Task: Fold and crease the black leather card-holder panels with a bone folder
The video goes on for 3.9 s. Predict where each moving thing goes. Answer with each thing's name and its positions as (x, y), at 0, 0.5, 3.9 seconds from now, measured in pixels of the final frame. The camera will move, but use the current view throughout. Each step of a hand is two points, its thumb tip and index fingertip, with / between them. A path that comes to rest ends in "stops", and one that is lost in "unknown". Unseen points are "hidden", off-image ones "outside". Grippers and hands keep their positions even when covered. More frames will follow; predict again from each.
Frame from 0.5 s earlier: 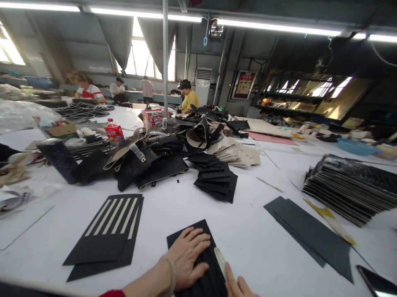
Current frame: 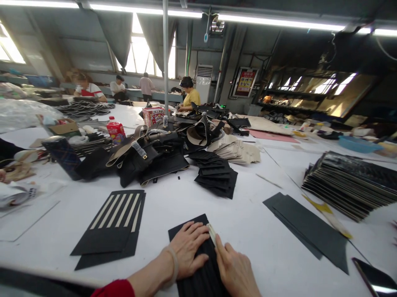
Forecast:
white bone folder: (214, 239) hidden (226, 251)
left hand: (206, 261)/(212, 239) (206, 260)/(216, 238) (218, 259)/(218, 232)

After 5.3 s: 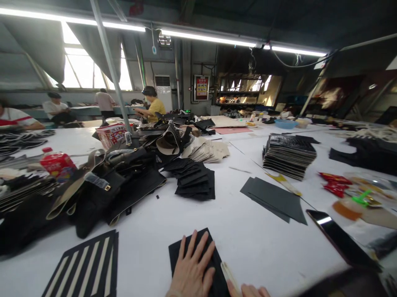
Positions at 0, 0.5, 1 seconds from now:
black leather card-holder panel: (198, 268) (195, 280) (189, 271)
white bone folder: (229, 278) (228, 226) (205, 253)
left hand: (210, 269)/(215, 243) (191, 254)/(181, 249) (199, 262)/(196, 237)
right hand: (238, 288)/(225, 277) (229, 236)/(225, 224) (211, 269)/(203, 254)

